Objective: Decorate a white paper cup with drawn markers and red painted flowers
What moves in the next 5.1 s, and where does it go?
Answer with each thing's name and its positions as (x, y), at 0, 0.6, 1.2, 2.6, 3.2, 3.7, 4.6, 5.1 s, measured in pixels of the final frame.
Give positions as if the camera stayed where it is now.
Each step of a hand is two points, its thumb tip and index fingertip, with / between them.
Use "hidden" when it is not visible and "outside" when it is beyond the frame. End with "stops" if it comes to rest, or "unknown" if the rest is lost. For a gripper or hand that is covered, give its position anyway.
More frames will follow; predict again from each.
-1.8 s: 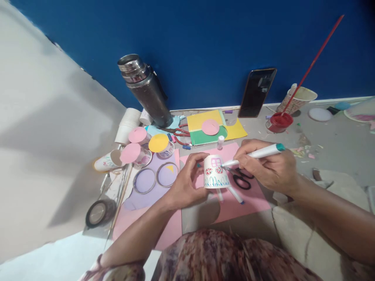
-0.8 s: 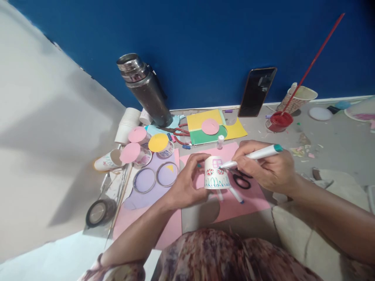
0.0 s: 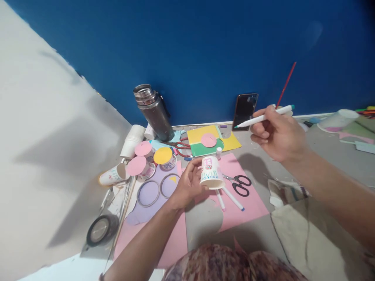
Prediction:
decorated white paper cup: (212, 173) (218, 175) (217, 180) (223, 190) (223, 188) (224, 186) (216, 175) (216, 175)
white marker with green end: (265, 117) (277, 165) (245, 186) (237, 183) (236, 184) (243, 178) (249, 177) (251, 171)
left hand: (212, 190)/(205, 161) (219, 192)/(210, 164) (217, 193)/(212, 165) (232, 224)/(218, 169) (221, 208)/(220, 173) (223, 203)/(218, 168) (219, 191)/(208, 163) (213, 190)/(207, 162)
right hand: (263, 109)/(255, 120) (265, 151)/(252, 152) (234, 189)/(225, 167) (232, 208)/(227, 174) (231, 206)/(226, 171) (230, 199)/(227, 169) (234, 182)/(230, 167) (240, 171)/(232, 163)

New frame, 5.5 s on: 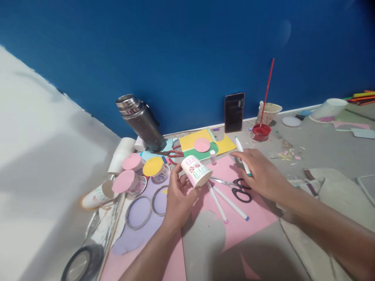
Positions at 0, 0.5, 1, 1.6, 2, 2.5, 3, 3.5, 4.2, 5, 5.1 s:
decorated white paper cup: (196, 171) (200, 174) (217, 186) (221, 184) (218, 189) (218, 184) (217, 184) (195, 169) (196, 176) (193, 178) (193, 179)
white marker with green end: (243, 157) (234, 156) (220, 165) stops
white marker with blue end: (230, 203) (230, 203) (230, 203) (230, 203) (230, 203) (230, 203) (230, 203) (230, 203) (222, 198) (227, 188) (230, 191)
left hand: (202, 186)/(187, 164) (203, 189)/(192, 165) (214, 201)/(206, 170) (222, 217)/(209, 168) (222, 213)/(210, 173) (211, 203)/(213, 173) (212, 216)/(211, 167) (202, 188)/(186, 161) (195, 192)/(186, 167) (196, 192)/(183, 170) (195, 193)/(184, 170)
right hand: (240, 167)/(229, 158) (229, 171)/(224, 156) (224, 199)/(219, 160) (229, 211)/(216, 166) (228, 208)/(215, 168) (226, 192)/(218, 165) (224, 203)/(219, 168) (228, 180)/(226, 173) (232, 205)/(228, 200) (233, 191)/(222, 192) (234, 189)/(222, 189)

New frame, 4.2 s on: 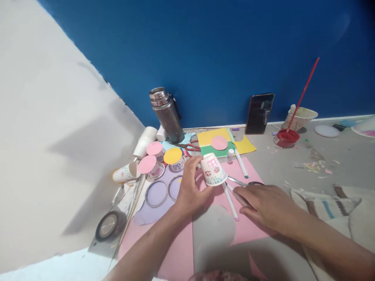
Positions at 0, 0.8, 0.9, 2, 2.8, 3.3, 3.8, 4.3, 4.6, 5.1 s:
decorated white paper cup: (213, 169) (210, 171) (210, 172) (214, 177) (210, 171) (225, 181) (230, 188) (223, 196) (220, 192) (212, 185)
white marker with blue end: (236, 195) (241, 186) (245, 189) (265, 183) (241, 192) (244, 209) (244, 209) (244, 209) (244, 209) (236, 185)
white marker with pink end: (230, 201) (230, 201) (230, 201) (230, 201) (230, 201) (230, 201) (230, 201) (230, 201) (230, 201) (231, 186)
left hand: (211, 185)/(205, 160) (212, 185)/(202, 163) (210, 185)/(202, 162) (218, 191)/(209, 167) (212, 185)/(202, 163) (226, 198)/(216, 166) (234, 215)/(222, 170) (225, 201)/(220, 175) (225, 197)/(219, 177) (216, 190)/(212, 173)
right hand: (245, 204)/(241, 199) (250, 190)/(239, 189) (251, 189)/(239, 186) (262, 183)/(253, 180) (240, 205)/(232, 191) (240, 199)/(234, 168) (245, 193)/(232, 173) (238, 199)/(223, 187) (236, 197)/(226, 181) (231, 208)/(231, 200)

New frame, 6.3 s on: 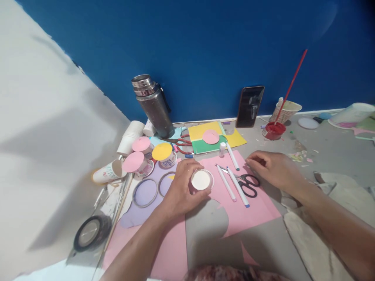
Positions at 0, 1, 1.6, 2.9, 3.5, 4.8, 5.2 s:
decorated white paper cup: (202, 181) (205, 183) (217, 165) (196, 163) (196, 169) (197, 172) (196, 168)
white glue stick: (222, 149) (222, 149) hidden (223, 149) (226, 152) (230, 163) (226, 171)
left hand: (207, 188)/(204, 171) (210, 193)/(202, 170) (207, 196)/(214, 173) (188, 164)/(191, 167) (184, 161)/(183, 168) (181, 160)/(185, 161) (183, 160)/(188, 161)
right hand: (248, 160)/(248, 165) (218, 176)/(228, 187) (230, 171)/(236, 180) (221, 155)/(223, 149) (225, 155)/(220, 149) (228, 165)/(224, 165) (223, 172)/(216, 171)

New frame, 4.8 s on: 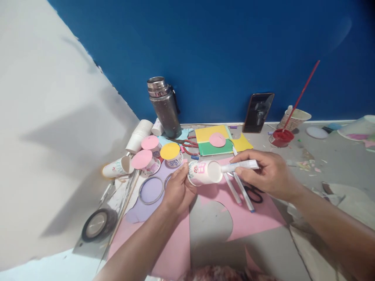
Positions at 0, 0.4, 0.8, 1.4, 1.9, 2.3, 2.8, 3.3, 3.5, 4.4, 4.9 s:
decorated white paper cup: (204, 173) (204, 169) (211, 176) (212, 177) (218, 178) (214, 174) (207, 169) (217, 177) (217, 175) (216, 176) (214, 174)
white glue stick: (240, 165) (237, 173) (234, 164) (243, 163) (247, 161) (245, 158) (238, 164) (248, 160) (249, 156) (244, 156) (246, 164)
left hand: (190, 160)/(194, 162) (191, 160)/(196, 161) (203, 166)/(207, 169) (204, 168)/(209, 170) (209, 176)/(216, 169) (202, 166)/(204, 158) (197, 163)/(201, 161) (209, 173)/(215, 168) (207, 169)/(210, 163) (207, 168)/(209, 165) (206, 169)/(207, 158)
right hand: (238, 168)/(233, 168) (233, 174)/(225, 173) (232, 167)/(225, 162) (238, 166)/(235, 166) (239, 159)/(242, 164) (238, 151)/(243, 160) (233, 166)/(229, 165) (242, 159)/(240, 162) (243, 155)/(243, 159) (239, 153)/(237, 157) (238, 162)/(235, 164)

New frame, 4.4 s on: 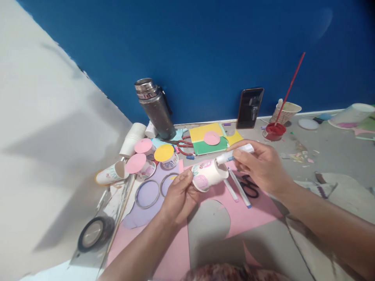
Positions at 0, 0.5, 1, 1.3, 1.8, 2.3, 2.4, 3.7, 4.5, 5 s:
decorated white paper cup: (209, 175) (207, 174) (211, 177) (212, 177) (213, 176) (209, 173) (210, 174) (215, 179) (231, 204) (238, 205)
white glue stick: (235, 154) (237, 161) (240, 152) (241, 154) (244, 163) (241, 155) (243, 149) (237, 156) (232, 152) (237, 145)
left hand: (199, 168)/(202, 164) (199, 169)/(201, 158) (201, 171)/(203, 172) (201, 172)/(206, 169) (202, 179)/(209, 167) (196, 169)/(199, 158) (198, 169)/(199, 156) (204, 174)/(208, 168) (207, 176)/(206, 171) (228, 206)/(243, 189)
right hand: (230, 151)/(229, 155) (230, 160)/(228, 162) (232, 151)/(232, 155) (236, 152)/(234, 157) (237, 163)/(237, 168) (233, 151)/(235, 156) (235, 147)/(235, 152) (230, 158)/(227, 157) (227, 152)/(224, 149) (230, 144)/(229, 144)

